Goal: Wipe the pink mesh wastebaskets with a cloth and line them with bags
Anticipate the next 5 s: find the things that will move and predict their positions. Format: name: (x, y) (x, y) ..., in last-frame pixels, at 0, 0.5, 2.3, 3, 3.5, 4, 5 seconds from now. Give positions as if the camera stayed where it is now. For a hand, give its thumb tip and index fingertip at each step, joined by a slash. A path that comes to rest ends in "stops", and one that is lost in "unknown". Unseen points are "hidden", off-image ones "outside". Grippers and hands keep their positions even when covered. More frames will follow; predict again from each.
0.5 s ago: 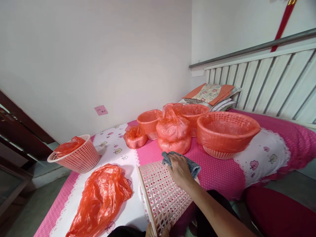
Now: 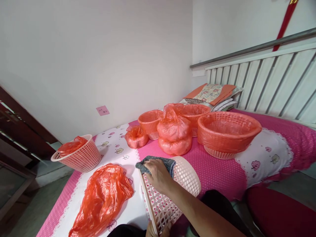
dark grey cleaning cloth: (158, 165) (158, 173) (190, 177) (184, 166) (158, 167) (156, 173) (162, 194)
right hand: (146, 172)/(143, 170) (156, 190)/(143, 181) (191, 184)/(185, 171) (169, 164)/(167, 160) (146, 169)/(143, 167) (147, 183)/(138, 172) (157, 209)/(148, 206)

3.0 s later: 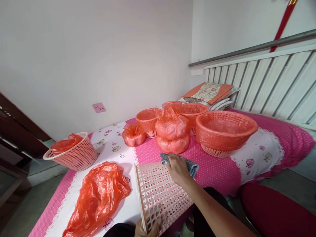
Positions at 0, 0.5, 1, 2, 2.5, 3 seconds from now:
dark grey cleaning cloth: (182, 165) (156, 165) (154, 171) (160, 193) (181, 173) (183, 167)
right hand: (167, 162)/(165, 158) (144, 168)/(141, 165) (144, 182)/(135, 171) (155, 208)/(145, 205) (177, 181)/(169, 170) (186, 172)/(181, 161)

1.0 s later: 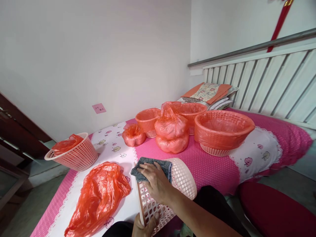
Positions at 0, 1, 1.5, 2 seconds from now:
dark grey cleaning cloth: (153, 170) (159, 191) (179, 171) (182, 165)
left hand: (158, 211)/(160, 207) (149, 196)/(153, 196) (159, 213)/(159, 216) unknown
right hand: (144, 180)/(135, 170) (154, 205)/(145, 202) (176, 179)/(167, 168) (184, 170)/(180, 160)

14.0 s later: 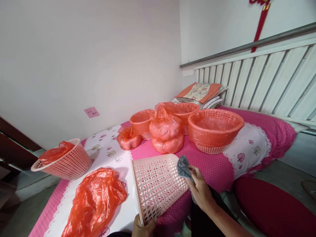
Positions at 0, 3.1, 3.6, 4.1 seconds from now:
pale pink mesh wastebasket: (159, 185) hidden (156, 194) (153, 197)
dark grey cleaning cloth: (185, 169) (204, 193) (191, 175) (177, 188)
right hand: (187, 177)/(183, 169) (201, 173)/(197, 174) (196, 187)/(188, 168) (170, 212)/(160, 190)

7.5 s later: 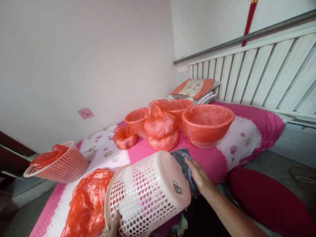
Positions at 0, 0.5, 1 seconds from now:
dark grey cleaning cloth: (185, 170) (165, 158) (166, 188)
right hand: (183, 156)/(179, 158) (166, 161)/(156, 151) (176, 198)/(160, 195)

